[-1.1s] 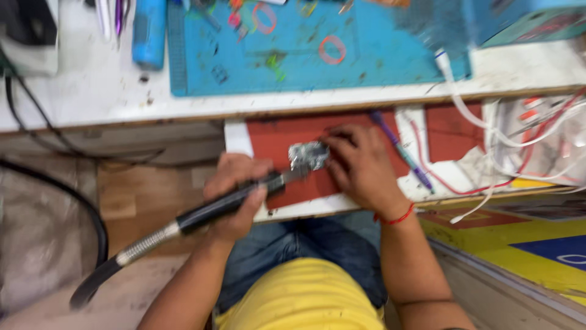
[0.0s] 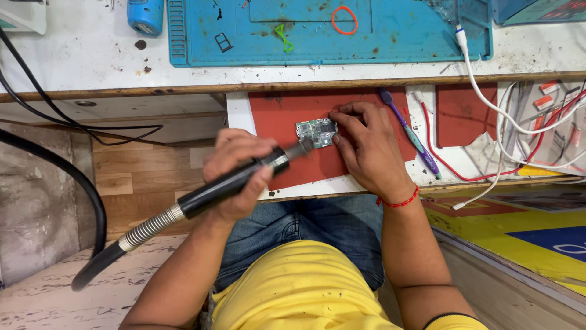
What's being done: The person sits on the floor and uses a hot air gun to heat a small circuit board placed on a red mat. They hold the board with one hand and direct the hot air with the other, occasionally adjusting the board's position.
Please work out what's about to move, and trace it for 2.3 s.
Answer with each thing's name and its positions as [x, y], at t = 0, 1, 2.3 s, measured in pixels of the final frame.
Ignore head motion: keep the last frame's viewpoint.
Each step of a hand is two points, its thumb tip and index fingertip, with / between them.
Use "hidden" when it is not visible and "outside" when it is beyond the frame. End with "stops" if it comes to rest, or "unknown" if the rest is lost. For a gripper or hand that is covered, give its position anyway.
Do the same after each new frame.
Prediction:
left hand: [270, 164]/[266, 148] [279, 169]/[275, 148] [284, 176]/[278, 150]
right hand: [336, 139]/[333, 114] [333, 141]/[331, 115] [322, 150]/[322, 110]

